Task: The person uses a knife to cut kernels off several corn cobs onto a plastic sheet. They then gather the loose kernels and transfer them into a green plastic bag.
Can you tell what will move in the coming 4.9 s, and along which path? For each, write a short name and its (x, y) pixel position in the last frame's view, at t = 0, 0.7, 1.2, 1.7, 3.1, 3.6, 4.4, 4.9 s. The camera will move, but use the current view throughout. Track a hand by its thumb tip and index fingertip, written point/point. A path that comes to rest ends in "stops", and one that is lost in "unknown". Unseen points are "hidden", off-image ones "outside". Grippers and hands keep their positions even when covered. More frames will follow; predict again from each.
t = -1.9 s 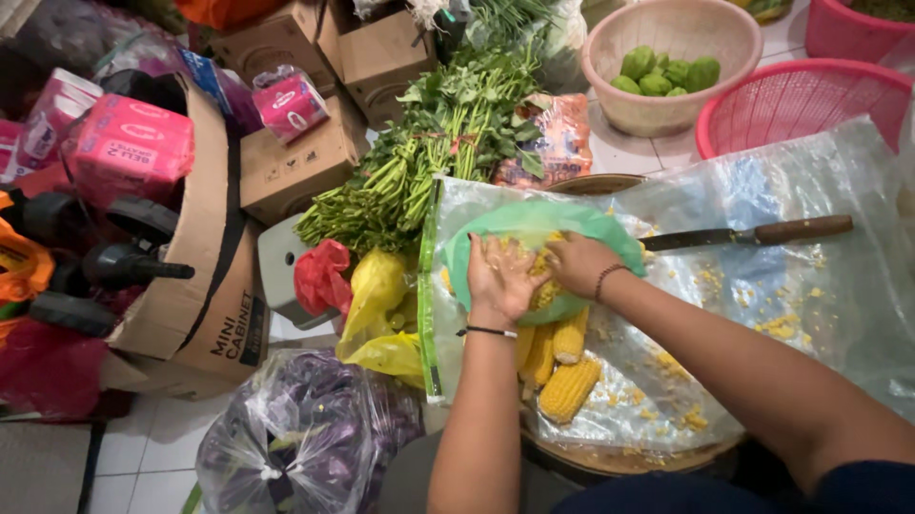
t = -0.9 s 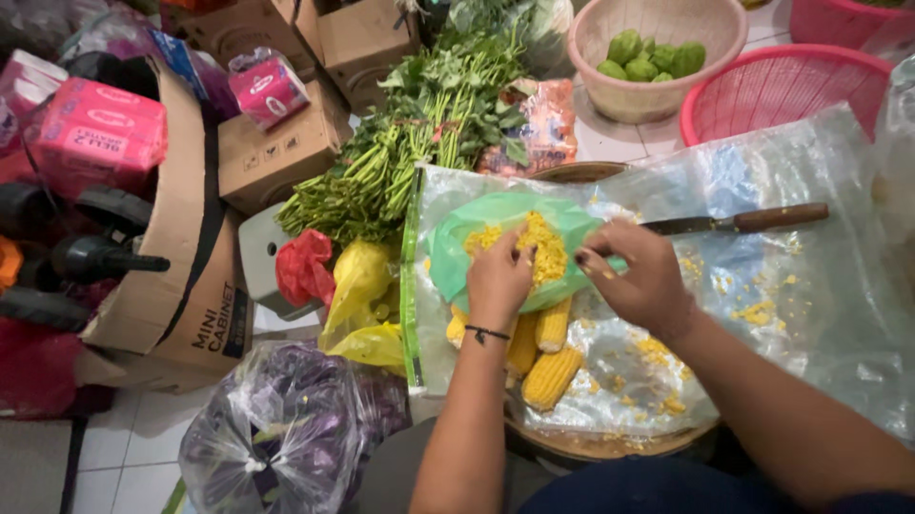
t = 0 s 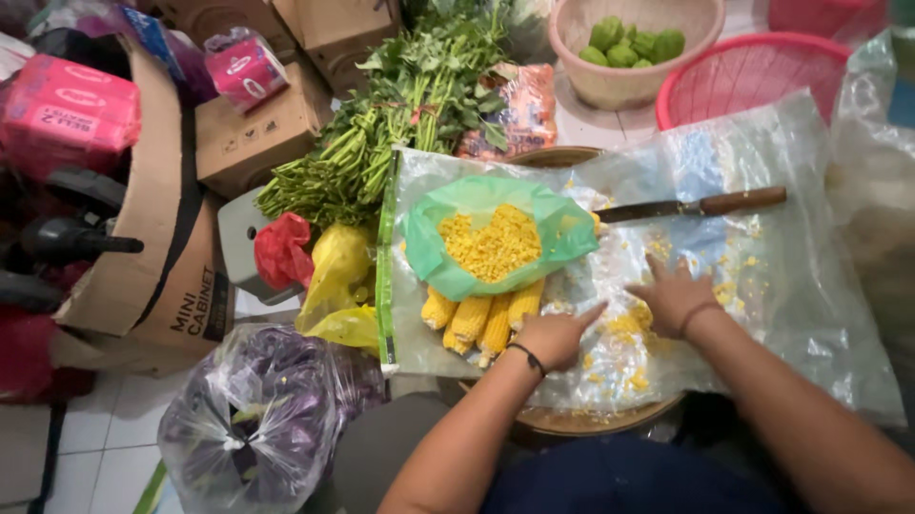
green plastic bag of corn kernels: (496, 237) (477, 231) (487, 215) (650, 202) outside outside hidden hidden
left hand: (588, 345)/(603, 306) (478, 251)/(479, 243) (413, 247)/(424, 241) (427, 248)/(445, 247) (484, 274)/(486, 268) (487, 299)/(475, 283) (497, 243)/(535, 247) (538, 262)/(530, 251)
right hand: (660, 324)/(637, 290) (511, 258)/(502, 220) (520, 137)/(515, 135) (864, 46)/(812, 71) outside outside (550, 280)/(552, 256) (592, 230)/(589, 218)

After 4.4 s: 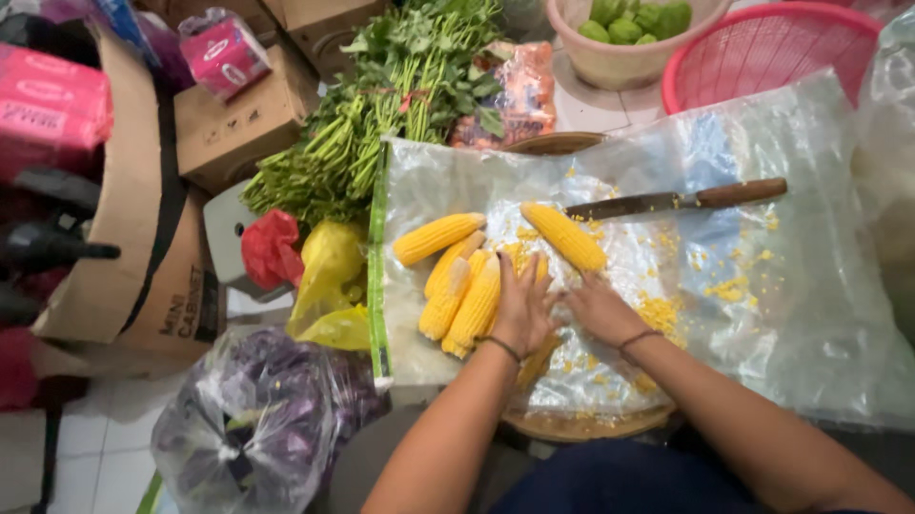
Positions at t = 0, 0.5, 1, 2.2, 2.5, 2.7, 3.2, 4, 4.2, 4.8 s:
knife with wooden handle: (678, 201) (678, 201) (659, 212) (663, 309) (622, 282) (602, 292) (574, 297) (577, 297) (580, 296) (584, 283)
yellow corn cob: (563, 237) (563, 237) (549, 230) (561, 298) (549, 260) (542, 246) (533, 250) (550, 262) (552, 266) (566, 275)
left hand: (501, 252)/(542, 255) (545, 271)/(537, 257) (591, 240)/(525, 232) (535, 277)/(555, 272) (526, 248)/(551, 246) (517, 241)/(547, 245) (505, 248)/(542, 253) (524, 261)/(554, 267) (528, 262)/(554, 267) (542, 264)/(569, 270)
right hand: (558, 295)/(561, 268) (604, 239)/(601, 225) (684, 218)/(678, 217) (658, 314)/(658, 331) (642, 311)/(653, 317) (632, 327)/(642, 329) (603, 339)/(622, 335) (596, 331)/(616, 329) (598, 329)/(617, 328) (600, 317)/(617, 323)

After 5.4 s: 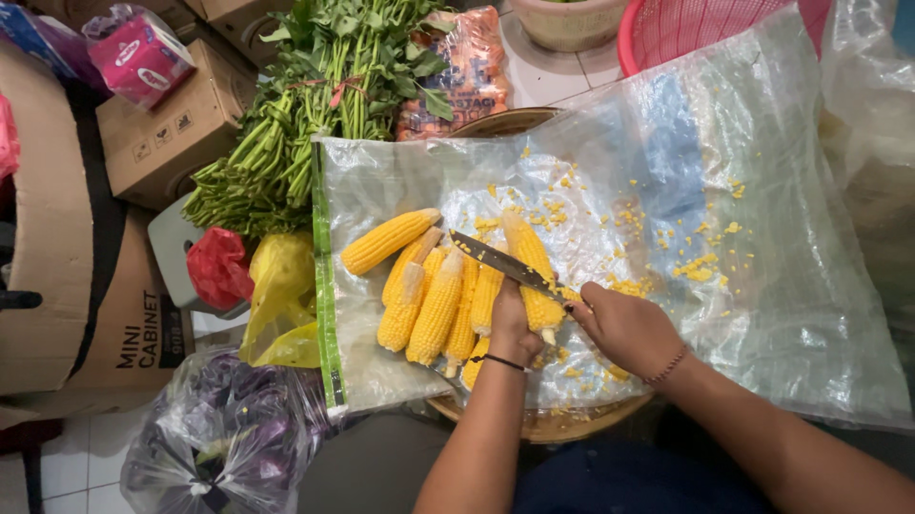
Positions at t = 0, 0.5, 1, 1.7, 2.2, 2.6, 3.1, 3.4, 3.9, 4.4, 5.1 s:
knife with wooden handle: (540, 281) (551, 266) (558, 255) (559, 253) (562, 243) (519, 298) (523, 313) (527, 313) (527, 303) (527, 290) (535, 281)
yellow corn cob: (532, 273) (546, 285) (557, 288) (547, 289) (555, 294) (506, 260) (497, 262) (500, 264) (501, 264) (514, 269) (527, 271)
left hand: (509, 264)/(537, 264) (526, 265)/(553, 267) (539, 269)/(571, 274) (529, 270)/(558, 273) (536, 277)/(568, 283) (492, 261)/(502, 245) (470, 254)/(497, 252) (472, 257)/(503, 256) (481, 259)/(508, 257) (496, 260)/(524, 260) (505, 264)/(533, 263)
right hand: (574, 307)/(594, 309) (583, 295)/(599, 296) (588, 280)/(600, 284) (584, 278)/(601, 283) (587, 265)/(601, 271) (566, 316)/(580, 319) (564, 340)/(584, 335) (561, 336)/(583, 331) (562, 327)/(582, 325) (561, 317)/(580, 320) (568, 304)/(585, 307)

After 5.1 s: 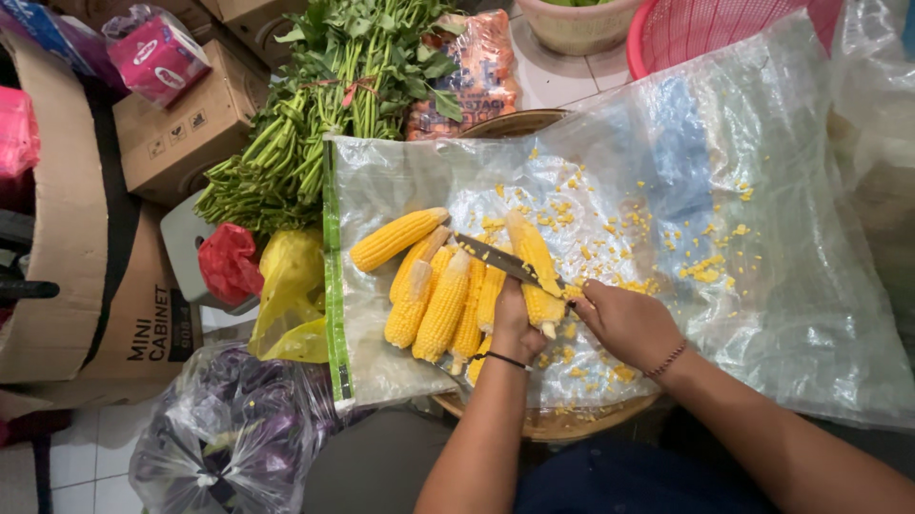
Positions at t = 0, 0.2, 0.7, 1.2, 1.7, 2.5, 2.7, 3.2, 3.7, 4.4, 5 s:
knife with wooden handle: (543, 280) (545, 271) (552, 262) (562, 254) (574, 237) (568, 247) (543, 275) (535, 301) (529, 308) (541, 283) (554, 271)
yellow corn cob: (535, 270) (546, 277) (552, 277) (549, 275) (556, 282) (529, 259) (522, 259) (506, 254) (504, 262) (534, 271) (543, 273)
left hand: (513, 262)/(542, 263) (526, 264)/(555, 263) (532, 265)/(557, 262) (531, 260)/(562, 266) (535, 265)/(572, 270) (512, 255)/(532, 251) (505, 255)/(522, 249) (484, 251)/(512, 248) (479, 258)/(511, 255) (512, 263)/(538, 259) (522, 261)/(553, 261)
right hand: (576, 303)/(593, 306) (579, 296)/(594, 298) (584, 288)/(601, 291) (594, 283)/(611, 288) (604, 267)/(622, 275) (598, 281)/(607, 299) (590, 304)/(598, 310) (576, 329)/(590, 330) (564, 334)/(587, 331) (576, 310)/(593, 312) (587, 299)/(605, 302)

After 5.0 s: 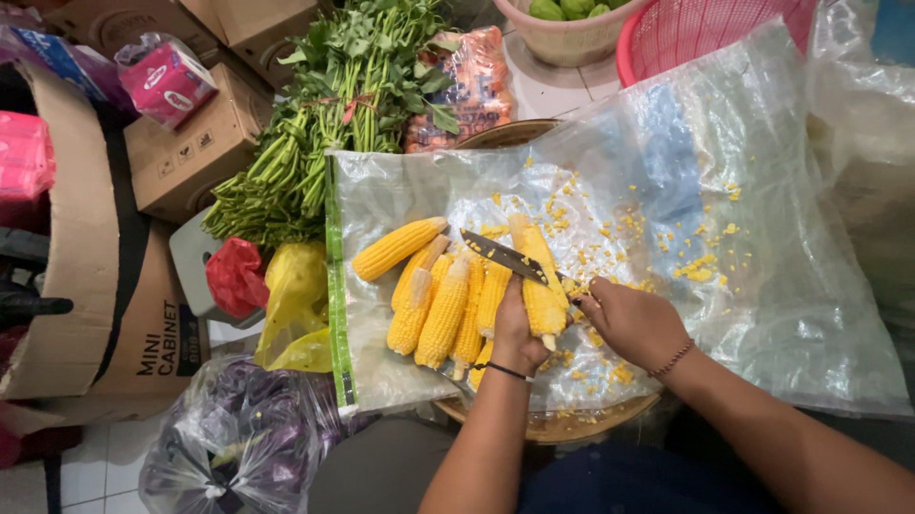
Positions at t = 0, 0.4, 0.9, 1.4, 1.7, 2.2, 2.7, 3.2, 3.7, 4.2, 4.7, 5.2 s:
knife with wooden handle: (548, 276) (564, 255) (529, 310) (524, 309) (529, 303) (540, 287) (553, 275) (558, 261) (564, 249) (572, 242) (531, 314) (544, 272)
yellow corn cob: (538, 278) (547, 285) (492, 265) (507, 267) (519, 272) (523, 277) (535, 279) (556, 288) (556, 289) (559, 290) (488, 264) (535, 277)
left hand: (516, 267)/(547, 266) (527, 270)/(563, 277) (467, 261)/(497, 255) (489, 268)/(513, 263) (500, 269)/(525, 264) (503, 271)/(536, 271) (518, 271)/(549, 271) (535, 275)/(570, 278) (535, 276)/(567, 277) (543, 277)/(579, 285) (462, 262)/(494, 256) (507, 268)/(534, 262)
right hand: (580, 302)/(599, 304) (596, 277)/(611, 283) (574, 336)/(588, 337) (559, 330)/(579, 326) (566, 327)/(584, 324) (580, 313)/(597, 312) (585, 301)/(604, 303) (591, 287)/(609, 288) (597, 274)/(614, 278) (603, 264)/(622, 268) (577, 338)/(590, 336) (584, 301)/(600, 306)

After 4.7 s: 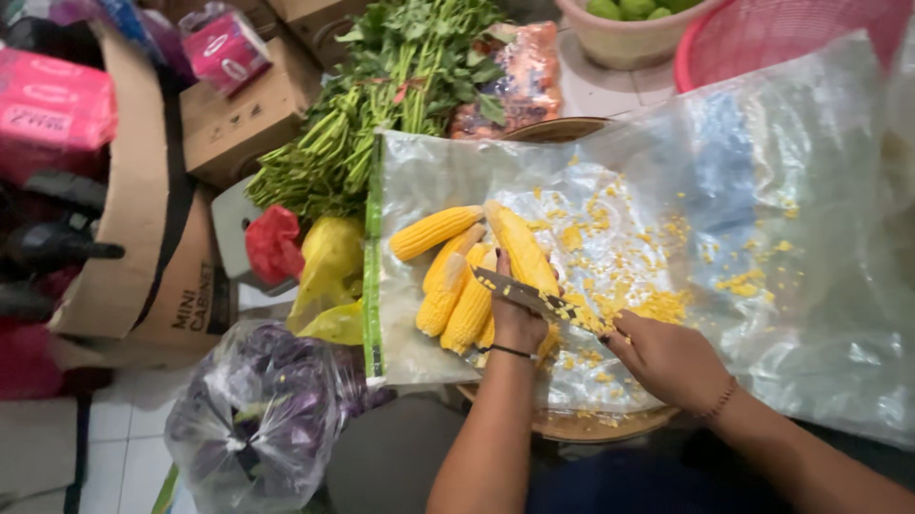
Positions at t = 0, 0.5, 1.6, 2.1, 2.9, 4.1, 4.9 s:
knife with wooden handle: (563, 310) (581, 269) (564, 305) (565, 308) (572, 296) (589, 268) (611, 250)
yellow corn cob: (523, 256) (570, 274) (543, 267) (536, 274) (553, 276) (585, 290) (597, 296)
left hand: (498, 251)/(530, 248) (542, 262)/(570, 259) (523, 265)/(552, 265) (517, 271)/(541, 265) (537, 269)/(561, 268) (569, 276)/(594, 273) (582, 280)/(613, 287)
right hand: (609, 338)/(622, 338) (620, 303)/(635, 309) (601, 335)/(623, 335) (598, 334)/(619, 332) (608, 324)/(624, 327) (617, 294)/(633, 301) (643, 276)/(650, 286)

